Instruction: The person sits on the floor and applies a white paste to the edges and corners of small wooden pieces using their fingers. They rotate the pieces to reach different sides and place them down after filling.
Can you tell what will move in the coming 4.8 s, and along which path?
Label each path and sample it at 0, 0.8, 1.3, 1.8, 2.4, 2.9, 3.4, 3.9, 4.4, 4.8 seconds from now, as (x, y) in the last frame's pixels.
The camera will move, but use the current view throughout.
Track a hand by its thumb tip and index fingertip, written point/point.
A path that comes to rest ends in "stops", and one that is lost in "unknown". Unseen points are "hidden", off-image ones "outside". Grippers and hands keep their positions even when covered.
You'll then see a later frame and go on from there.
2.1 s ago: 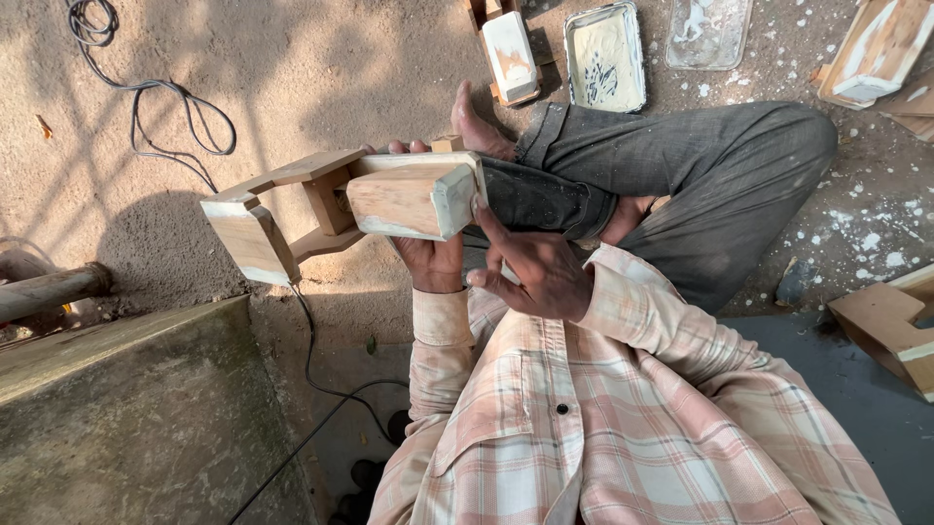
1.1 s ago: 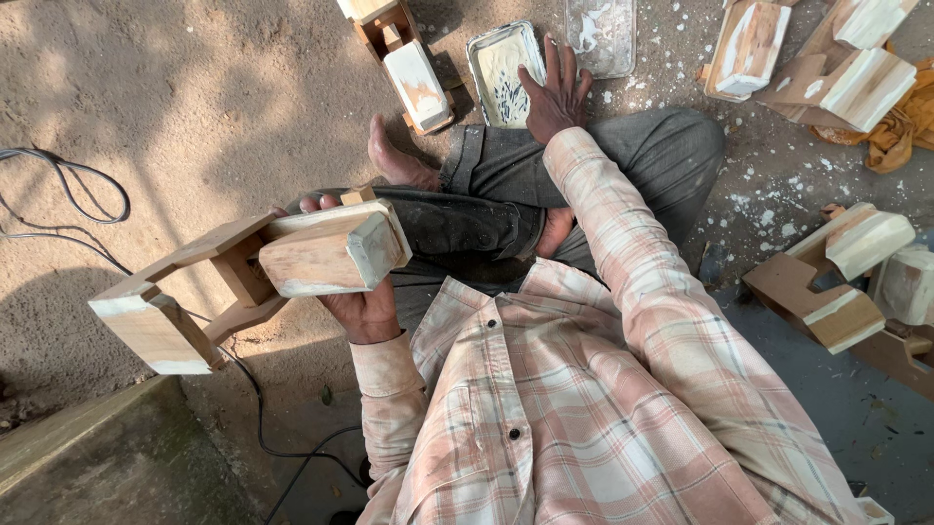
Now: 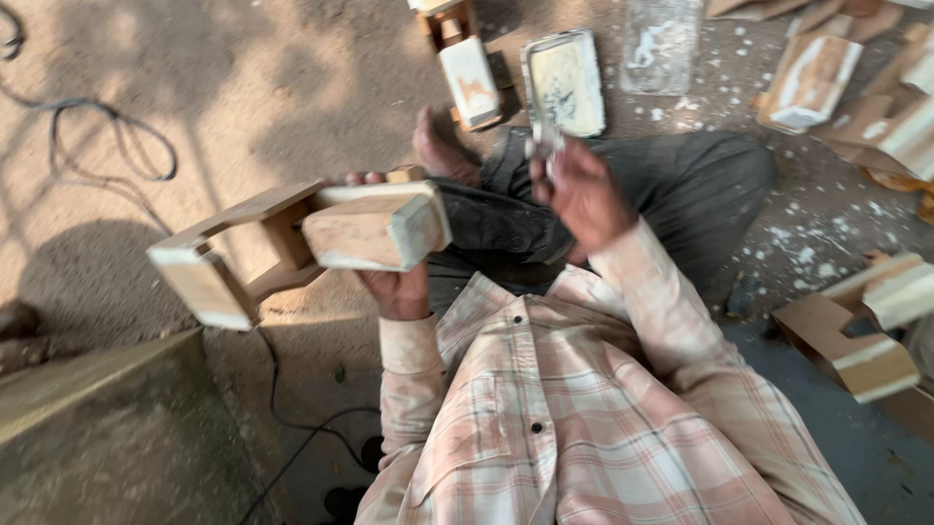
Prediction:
wooden toy truck body with white filler: (301, 239) (298, 274) (303, 272) (300, 272) (297, 273) (298, 272) (301, 271) (307, 270) (310, 274) (311, 263)
left hand: (336, 225)/(343, 184) (322, 263)/(318, 215) (326, 264)/(321, 216) (327, 262)/(321, 217) (323, 259)/(319, 214) (329, 260)/(323, 217) (326, 263)/(323, 217) (328, 270)/(341, 218) (343, 278)/(342, 224) (343, 252)/(341, 214)
right hand: (559, 173)/(544, 134) (437, 344)/(436, 277) (434, 343)/(442, 272) (438, 352)/(447, 271) (447, 358)/(454, 270) (443, 345)/(452, 253) (436, 367)/(443, 275) (431, 377)/(439, 278) (428, 370)/(436, 281) (434, 393)/(430, 330)

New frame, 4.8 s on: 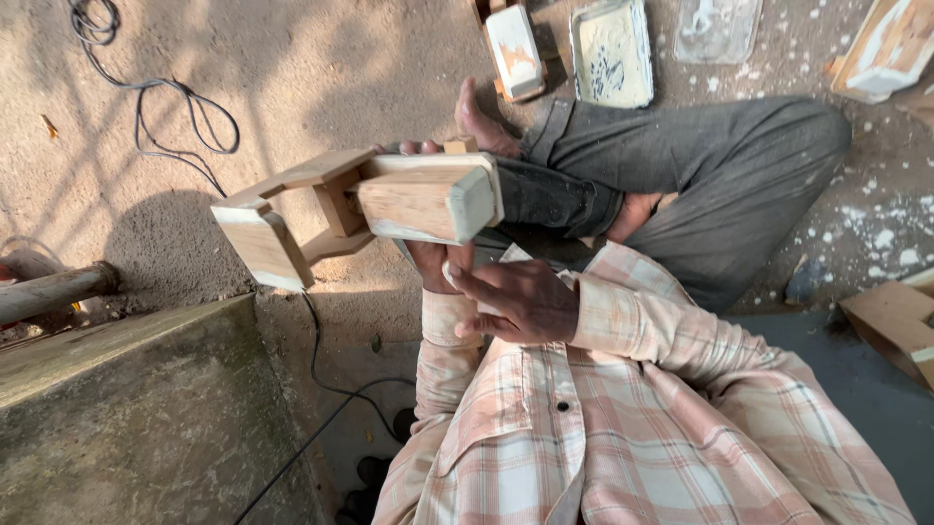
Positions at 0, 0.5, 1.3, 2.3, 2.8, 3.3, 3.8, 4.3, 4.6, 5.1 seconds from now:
wooden toy truck body with white filler: (355, 204) (369, 200) (440, 177) (442, 184) (434, 182) (443, 192) (448, 195) (438, 198) (429, 198) (416, 202)
left hand: (385, 194)/(385, 158) (399, 201)/(403, 154) (462, 204)/(457, 178) (464, 199)/(481, 165) (448, 189)/(492, 174) (482, 209)/(502, 178) (484, 211)/(505, 174) (475, 209)/(508, 175) (464, 214)/(493, 193) (453, 208)/(482, 181)
right hand: (468, 334)/(466, 263) (501, 285)/(487, 255) (521, 298)/(490, 223) (579, 347)/(551, 298) (609, 310)/(607, 232) (533, 332)/(515, 287) (544, 349)/(523, 308) (545, 338)/(524, 272) (544, 375)/(528, 322) (553, 370)/(528, 314)

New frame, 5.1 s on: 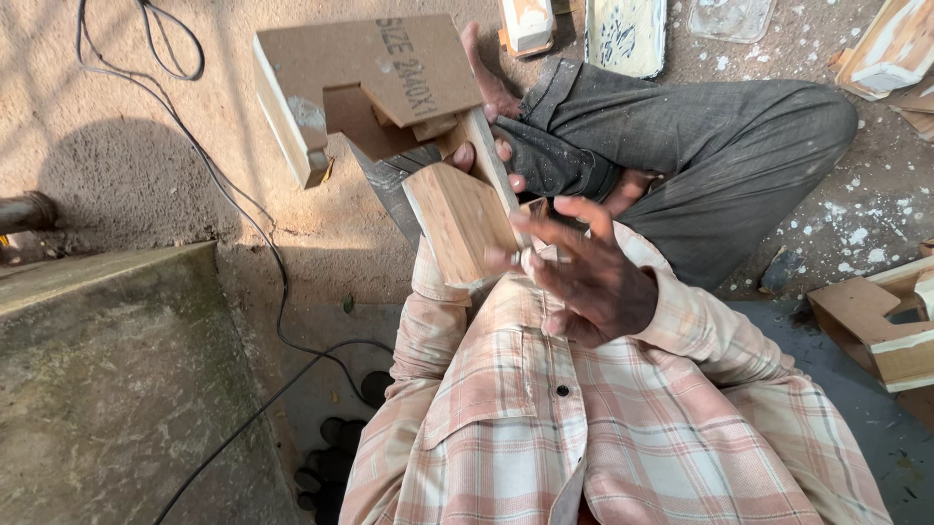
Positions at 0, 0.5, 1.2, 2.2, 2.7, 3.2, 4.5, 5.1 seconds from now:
wooden toy truck body with white filler: (416, 139) (413, 160) (414, 170) (438, 158) (478, 121) (523, 117) (514, 125) (524, 115)
left hand: (456, 148)/(489, 123) (466, 163)/(490, 131) (468, 175)/(480, 128) (493, 147)/(454, 46) (482, 166)/(501, 130) (498, 181)/(519, 179) (519, 210)/(484, 154) (530, 203)/(428, 132)
right hand: (552, 325)/(536, 261) (531, 328)/(513, 232) (528, 327)/(526, 221) (606, 225)/(675, 137) (622, 209)/(697, 129) (645, 209)/(765, 132) (642, 223)/(761, 152) (652, 216)/(803, 128)

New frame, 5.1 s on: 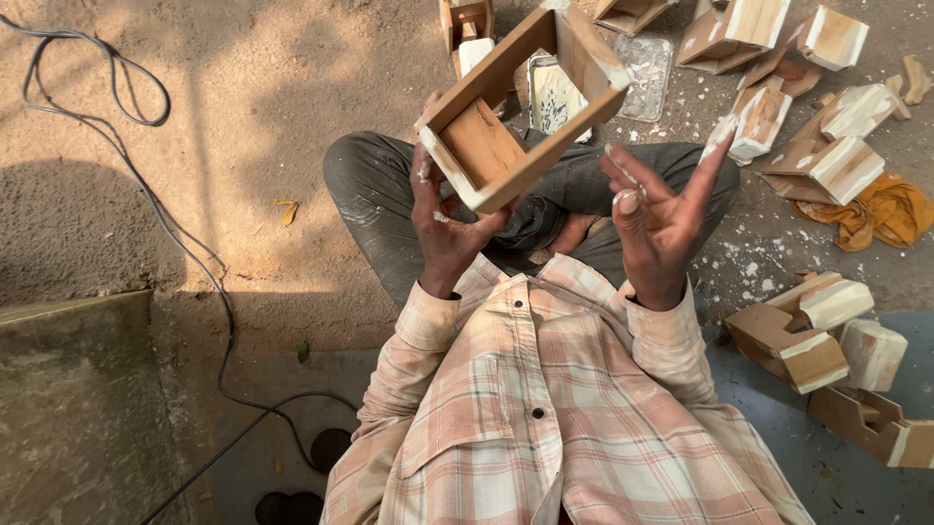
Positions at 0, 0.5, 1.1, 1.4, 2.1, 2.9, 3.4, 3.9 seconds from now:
wooden toy truck body with white filler: (514, 124) (557, 144) (589, 147) (618, 173) (597, 222) (591, 217) (592, 220) (587, 214)
left hand: (516, 204)/(429, 135) (504, 190)/(465, 148) (521, 197)/(484, 192) (526, 221)/(532, 169) (557, 222)/(548, 190) (571, 223)/(557, 200) (577, 223)/(558, 199) (573, 217)/(555, 192)
right hand: (626, 198)/(725, 136) (642, 166)/(677, 114) (685, 187)/(652, 154) (722, 194)/(659, 146) (666, 228)/(638, 186) (601, 222)/(737, 68) (590, 164)/outside (578, 165)/outside

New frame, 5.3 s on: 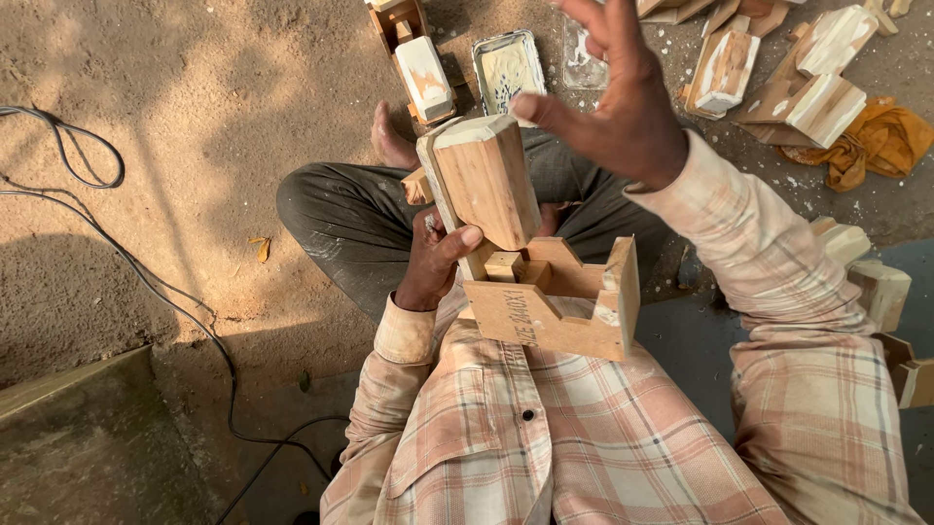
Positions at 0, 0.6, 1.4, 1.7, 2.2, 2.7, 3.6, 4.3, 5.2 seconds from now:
wooden toy truck body with white filler: (518, 248) (395, 212) (412, 208) (415, 209) (442, 211) (467, 220) (470, 235) (476, 238) (476, 242)
left hand: (470, 233)/(485, 205) (344, 185)/(377, 165) (361, 181)/(400, 182) (366, 182)/(402, 188) (397, 183)/(420, 183) (420, 192)/(439, 187) (423, 201)/(449, 194) (429, 202)/(454, 197) (428, 206)/(455, 194)
right hand: (524, 126)/outside (544, 101)/(531, 68) (534, 78)/(513, 49) (540, 84)/(514, 66) (526, 98)/(512, 59) (491, 149)/(458, 150) (502, 169)/(461, 187) (523, 254)/(473, 215) (516, 147)/(465, 186)

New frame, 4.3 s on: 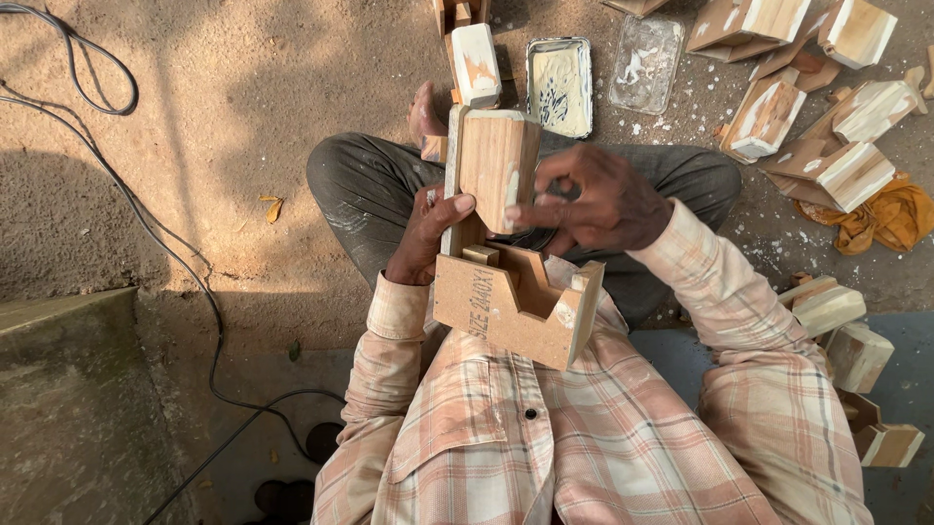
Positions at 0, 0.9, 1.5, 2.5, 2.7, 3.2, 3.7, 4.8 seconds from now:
wooden toy truck body with white filler: (504, 244) (503, 247) (506, 247) (459, 219) (460, 216) (462, 208) (484, 207) (514, 240)
left hand: (466, 200)/(487, 198) (464, 204)/(488, 195) (470, 201)/(489, 199) (424, 188)/(439, 184) (423, 188)/(437, 182) (428, 182)/(437, 182) (452, 178)/(457, 176) (492, 216)/(480, 210)
right hand: (551, 268)/(515, 223) (564, 162)/(512, 193) (592, 110)/(534, 112) (595, 107)/(572, 78) (586, 104)/(567, 69) (577, 92)/(559, 59) (584, 95)/(575, 78) (584, 117)/(525, 129)

